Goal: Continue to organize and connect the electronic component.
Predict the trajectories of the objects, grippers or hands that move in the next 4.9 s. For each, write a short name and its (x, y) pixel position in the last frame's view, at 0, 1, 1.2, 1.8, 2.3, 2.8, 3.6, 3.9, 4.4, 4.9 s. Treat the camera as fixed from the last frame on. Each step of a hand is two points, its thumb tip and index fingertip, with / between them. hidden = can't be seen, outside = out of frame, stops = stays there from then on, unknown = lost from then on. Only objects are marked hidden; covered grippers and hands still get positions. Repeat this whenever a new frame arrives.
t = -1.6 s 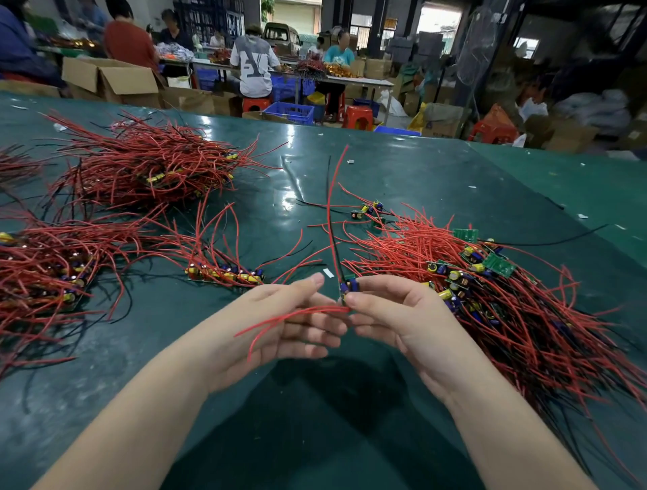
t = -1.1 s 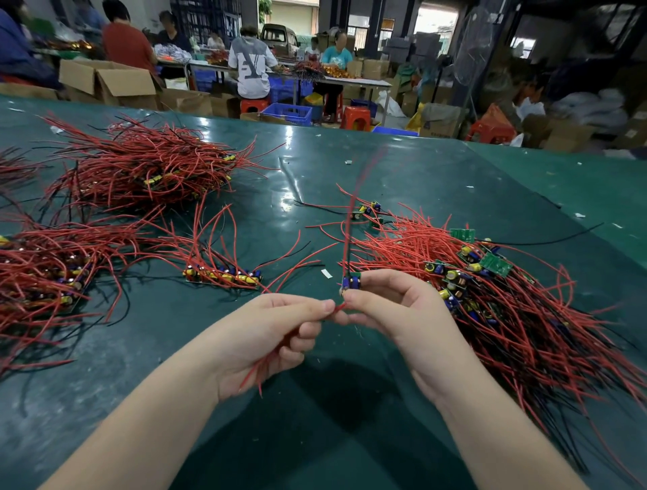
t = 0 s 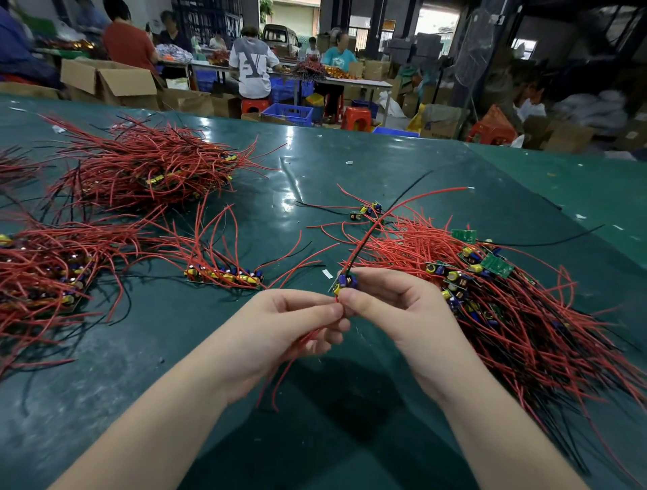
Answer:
small circuit board with red and black wires: (345, 283) (363, 273) (367, 266) (372, 260) (381, 260) (406, 253) (432, 248) (437, 246) (414, 250) (364, 273)
left hand: (346, 313)/(358, 315) (342, 300)/(359, 298) (341, 298)/(361, 306) (341, 298)/(365, 297) (353, 293)/(370, 303) (338, 292)/(349, 312) (331, 295)/(337, 322) (322, 298)/(338, 308) (317, 314)/(329, 317) (336, 297)/(345, 299)
right hand: (341, 299)/(343, 281) (373, 277)/(360, 275) (373, 275)/(363, 265) (381, 273)/(372, 261) (393, 266)/(381, 262) (407, 257)/(402, 249) (436, 247)/(435, 244) (437, 243)/(442, 241) (415, 257)/(414, 247) (366, 283)/(369, 267)

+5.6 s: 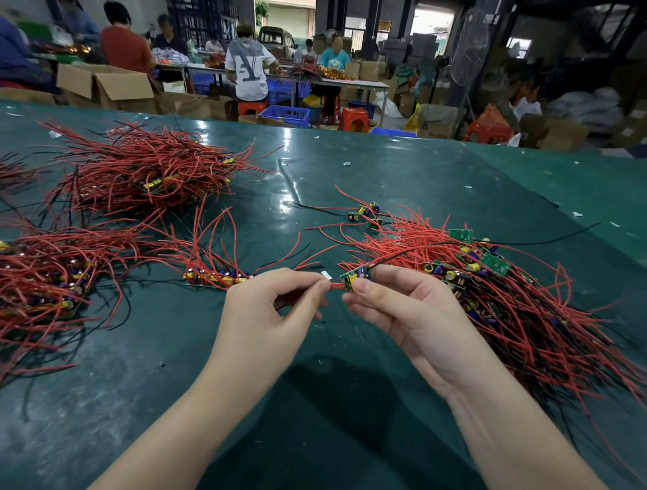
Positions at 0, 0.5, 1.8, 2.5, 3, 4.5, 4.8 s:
small circuit board with red and black wires: (356, 278) (353, 275) (412, 252) (415, 251) (374, 268) hidden hidden
left hand: (322, 285)/(335, 289) (327, 284)/(334, 298) (308, 274)/(309, 298) (285, 271)/(287, 289) (290, 256)/(312, 269) (294, 274)/(301, 269) (288, 269)/(289, 259)
right hand: (360, 290)/(360, 279) (360, 290)/(359, 273) (415, 255)/(413, 248) (413, 253)/(419, 247) (379, 270)/(370, 261) (322, 328)/(315, 355) (328, 320)/(316, 347)

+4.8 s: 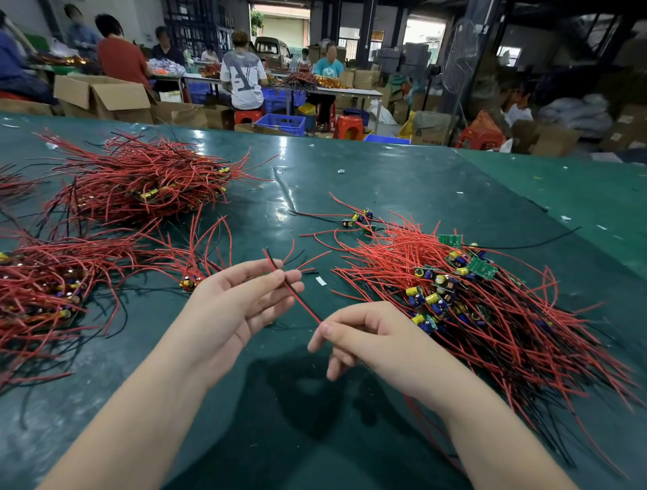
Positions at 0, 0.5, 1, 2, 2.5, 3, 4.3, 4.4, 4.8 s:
small circuit board with red and black wires: hidden (372, 352) (370, 361) (416, 255) (518, 224) (508, 256) stops
small circuit board with red and black wires: hidden (268, 317) (268, 317) (268, 317) hidden hidden (296, 288) (309, 287) (328, 302)
left hand: (282, 275)/(283, 265) (273, 261)/(271, 248) (272, 260)/(272, 254) (230, 245)/(248, 237) (266, 267)/(287, 264) (279, 273)/(302, 280) (290, 285)/(291, 280) (300, 281)/(297, 274) (313, 298)/(314, 269)
right hand: (322, 325)/(310, 351) (323, 316)/(311, 340) (318, 326)/(305, 350) (395, 266)/(402, 250) (512, 227)/(514, 226) (483, 255)/(476, 234) (347, 296)/(328, 306) (334, 298)/(320, 307) (328, 303)/(326, 294)

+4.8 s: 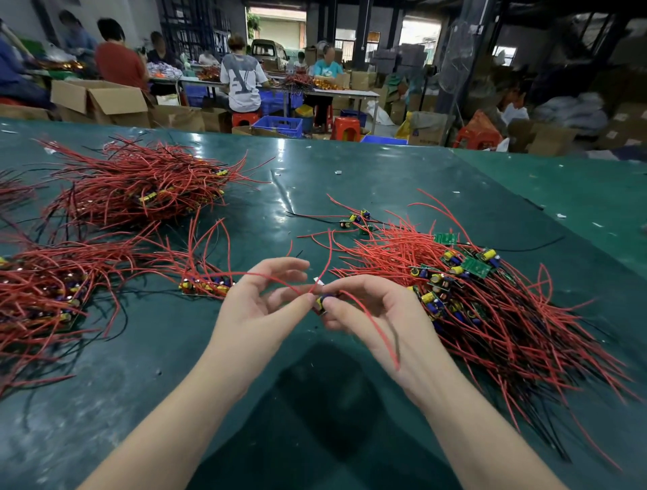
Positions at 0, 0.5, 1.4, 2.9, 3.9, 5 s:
small circuit board with red and black wires: (322, 302) (315, 300) (316, 298) (338, 280) (336, 289) (326, 286)
left hand: (309, 298)/(310, 270) (303, 290)/(305, 287) (300, 288)/(316, 287) (286, 277)/(303, 284) (303, 288)/(310, 275) (273, 263)/(288, 254)
right hand: (324, 303)/(322, 294) (325, 315)/(316, 298) (323, 314)/(316, 301) (337, 285)/(338, 273) (333, 294)/(335, 280) (332, 288)/(321, 277)

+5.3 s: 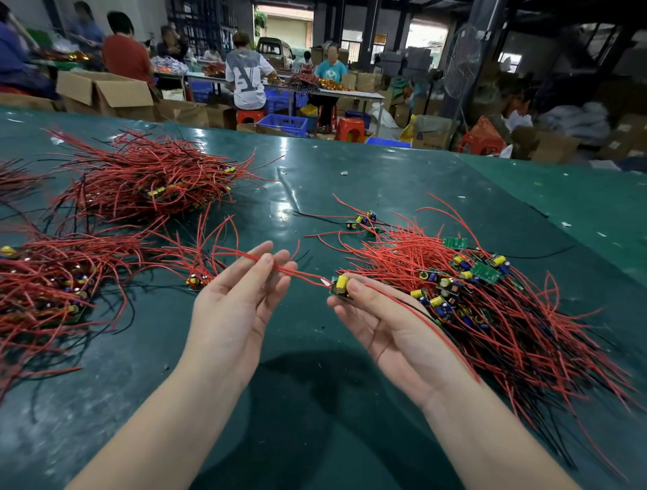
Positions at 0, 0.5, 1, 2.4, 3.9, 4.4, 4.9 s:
small circuit board with red and black wires: (341, 286) (335, 293) (350, 276) (336, 290) (327, 287) (325, 287) (320, 285)
left hand: (269, 259)/(274, 247) (248, 253)/(259, 252) (322, 268)/(332, 259) (336, 300)/(335, 280) (327, 292)/(329, 275) (325, 291)/(326, 272) (316, 290)/(319, 276)
right hand: (351, 289)/(338, 279) (336, 299)/(328, 284) (359, 284)/(349, 267) (364, 281)/(349, 277) (383, 277)/(375, 281) (411, 260)/(401, 255) (422, 256)/(410, 248)

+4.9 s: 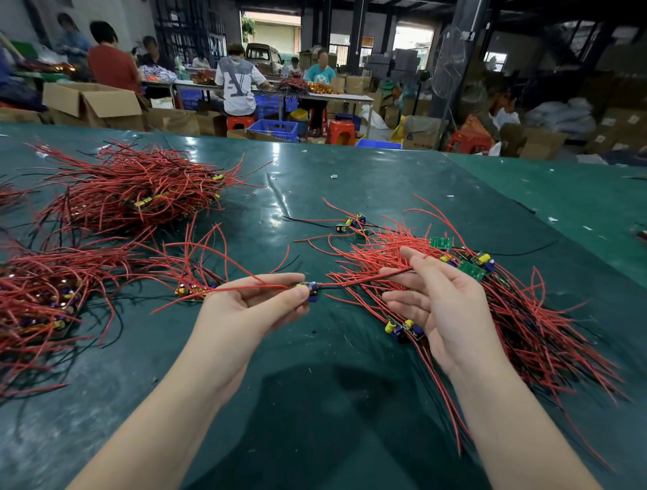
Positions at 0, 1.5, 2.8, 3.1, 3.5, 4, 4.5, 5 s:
small circuit board with red and black wires: (308, 291) (323, 286) (338, 284) (337, 285) (340, 281) (344, 276) (360, 267) (452, 248)
left hand: (303, 296)/(306, 281) (305, 287)/(310, 281) (306, 298)/(317, 292) (302, 299)/(311, 289) (291, 281)/(304, 270) (274, 270)/(288, 260) (243, 258)/(268, 254) (246, 263)/(285, 264)
right hand: (408, 258)/(397, 250) (332, 295)/(320, 286) (340, 291)/(339, 283) (339, 293)/(337, 286) (350, 285)/(337, 281) (354, 284)/(342, 275) (367, 276)/(356, 267) (448, 256)/(444, 256)

